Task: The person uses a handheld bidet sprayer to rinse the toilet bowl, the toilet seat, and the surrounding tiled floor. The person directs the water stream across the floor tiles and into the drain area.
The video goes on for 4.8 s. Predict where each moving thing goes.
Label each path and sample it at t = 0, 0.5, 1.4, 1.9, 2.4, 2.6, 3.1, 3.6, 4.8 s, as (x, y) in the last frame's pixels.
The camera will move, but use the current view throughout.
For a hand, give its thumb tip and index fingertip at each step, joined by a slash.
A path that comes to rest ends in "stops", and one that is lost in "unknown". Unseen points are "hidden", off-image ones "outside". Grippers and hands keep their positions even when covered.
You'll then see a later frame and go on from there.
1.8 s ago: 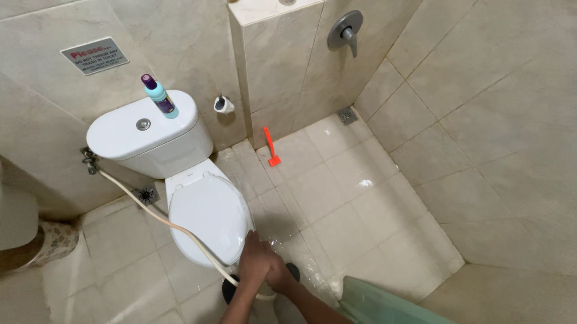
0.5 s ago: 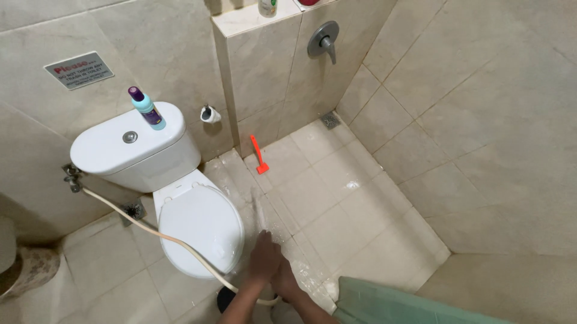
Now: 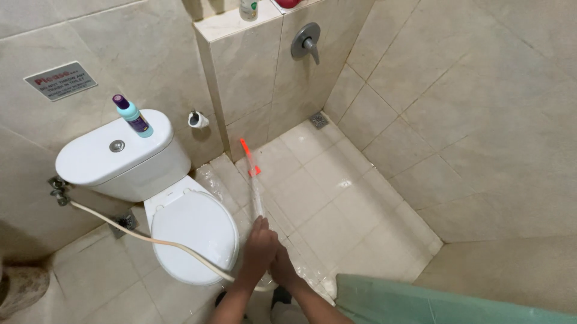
white handheld bidet sprayer with hose: (265, 234) (272, 227) (279, 226) (288, 234) (295, 239) (277, 236) (271, 233) (293, 232) (288, 223)
left hand: (272, 236)/(269, 233) (277, 230)/(273, 222) (287, 236)/(284, 223) (294, 240)/(291, 228) (302, 248)/(299, 238) (285, 242)/(282, 232) (277, 238)/(272, 224) (300, 240)/(297, 226) (292, 232)/(290, 217)

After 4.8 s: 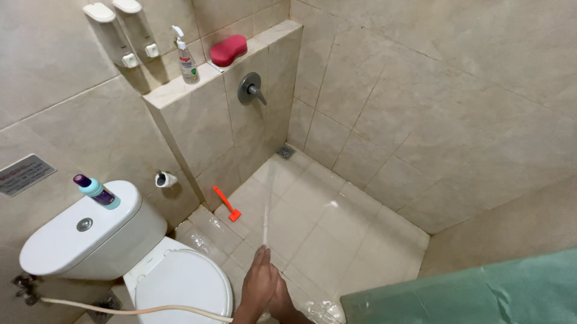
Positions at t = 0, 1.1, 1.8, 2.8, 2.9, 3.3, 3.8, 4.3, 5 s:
white handheld bidet sprayer with hose: (266, 258) (222, 263) (220, 254) (232, 248) (233, 241) (238, 250) (249, 232) (244, 244) (251, 230)
left hand: (271, 266)/(267, 251) (224, 260)/(216, 244) (223, 252)/(214, 233) (235, 246)/(227, 224) (235, 240)/(227, 217) (241, 247)/(234, 226) (252, 236)/(247, 213) (247, 242)/(242, 225) (253, 230)/(251, 206)
right hand: (263, 280)/(260, 266) (222, 279)/(221, 266) (221, 268)/(219, 256) (229, 264)/(228, 250) (229, 258)/(229, 244) (235, 265)/(235, 251) (237, 253)/(240, 238) (243, 255)/(242, 247) (240, 246)/(240, 228)

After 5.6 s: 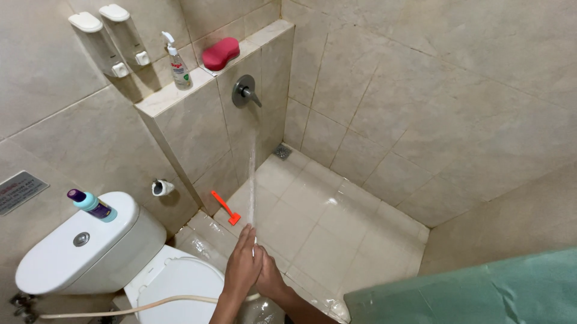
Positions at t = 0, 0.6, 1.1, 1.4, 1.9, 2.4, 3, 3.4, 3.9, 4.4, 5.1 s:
white handheld bidet sprayer with hose: (254, 246) (255, 234) (255, 250) (257, 257) (232, 281) (244, 280) (240, 267) (218, 273) (217, 273) (219, 257) (219, 262)
left hand: (257, 245)/(253, 229) (257, 234)/(255, 214) (258, 250)/(255, 235) (259, 256)/(257, 242) (233, 278)/(228, 267) (245, 278)/(241, 266) (241, 265)/(236, 250) (219, 270)/(211, 256) (217, 270)/(211, 255) (221, 255)/(213, 237) (221, 261)/(213, 243)
right hand: (247, 262)/(248, 250) (242, 251)/(246, 237) (252, 262)/(251, 256) (254, 270)/(255, 263) (238, 296)/(235, 286) (247, 295)/(245, 288) (243, 281)/(242, 269) (223, 286)/(221, 274) (219, 285)/(219, 276) (219, 271)/(221, 260) (220, 276)/(221, 265)

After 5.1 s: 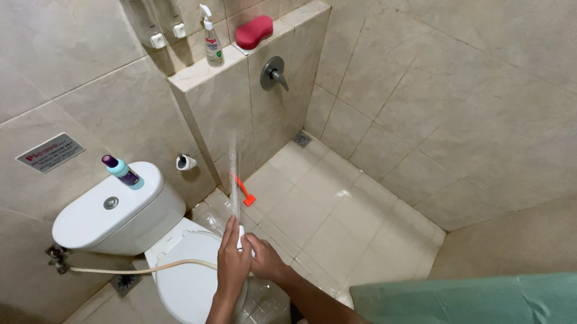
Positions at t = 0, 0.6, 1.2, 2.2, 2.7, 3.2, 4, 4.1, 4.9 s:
white handheld bidet sprayer with hose: (241, 238) (242, 244) (257, 257) (232, 279) (218, 279) (214, 279) (211, 276) (211, 276) (227, 280)
left hand: (243, 237)/(236, 220) (242, 241)/(238, 226) (259, 254)/(253, 244) (231, 276)/(231, 264) (216, 277)/(216, 265) (213, 277)/(213, 265) (207, 275)/(209, 261) (208, 274)/(210, 261) (225, 277)/(227, 265)
right hand: (240, 251)/(241, 242) (244, 255)/(243, 246) (259, 271)/(259, 264) (232, 293)/(236, 283) (216, 295)/(224, 288) (212, 294)/(221, 288) (208, 294)/(218, 284) (208, 294)/(218, 284) (221, 296)/(231, 288)

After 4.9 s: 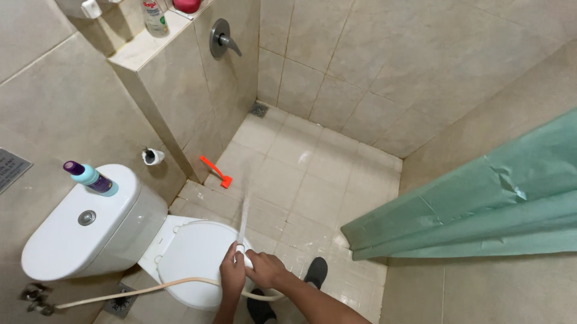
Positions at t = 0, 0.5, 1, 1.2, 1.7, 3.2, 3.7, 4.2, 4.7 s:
white handheld bidet sprayer with hose: (242, 254) (247, 249) (256, 235) (263, 239) (271, 225) (279, 225) (269, 233) (254, 225) (234, 234)
left hand: (238, 252)/(235, 242) (245, 246)/(242, 236) (257, 233)/(253, 219) (264, 237)/(259, 224) (275, 224)/(269, 210) (285, 225)/(277, 210) (273, 232)/(266, 217) (260, 224)/(251, 206) (241, 233)/(230, 214)
right hand: (244, 268)/(249, 259) (252, 264)/(254, 253) (259, 249)/(257, 237) (265, 251)/(263, 239) (270, 235)/(268, 232) (279, 233)/(275, 231) (268, 242)/(265, 238) (253, 234)/(251, 230) (231, 251)/(235, 242)

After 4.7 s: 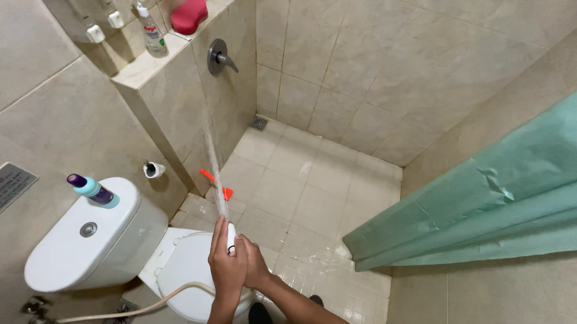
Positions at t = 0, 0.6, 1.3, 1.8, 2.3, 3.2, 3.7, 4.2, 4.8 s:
white handheld bidet sprayer with hose: (231, 238) (219, 240) (229, 246) (247, 244) (263, 239) (222, 244) (216, 244) (260, 229) (296, 241)
left hand: (237, 236)/(226, 218) (226, 238)/(213, 221) (235, 244)/(224, 229) (252, 243)/(244, 228) (268, 240)/(260, 225) (227, 240)/(213, 226) (222, 241)/(207, 226) (264, 229)/(255, 212) (299, 241)/(296, 224)
right hand: (228, 255)/(232, 246) (217, 257)/(222, 249) (232, 257)/(232, 259) (246, 256)/(245, 251) (261, 250)/(258, 246) (224, 256)/(224, 250) (219, 258)/(221, 250) (259, 243)/(260, 235) (290, 252)/(291, 249)

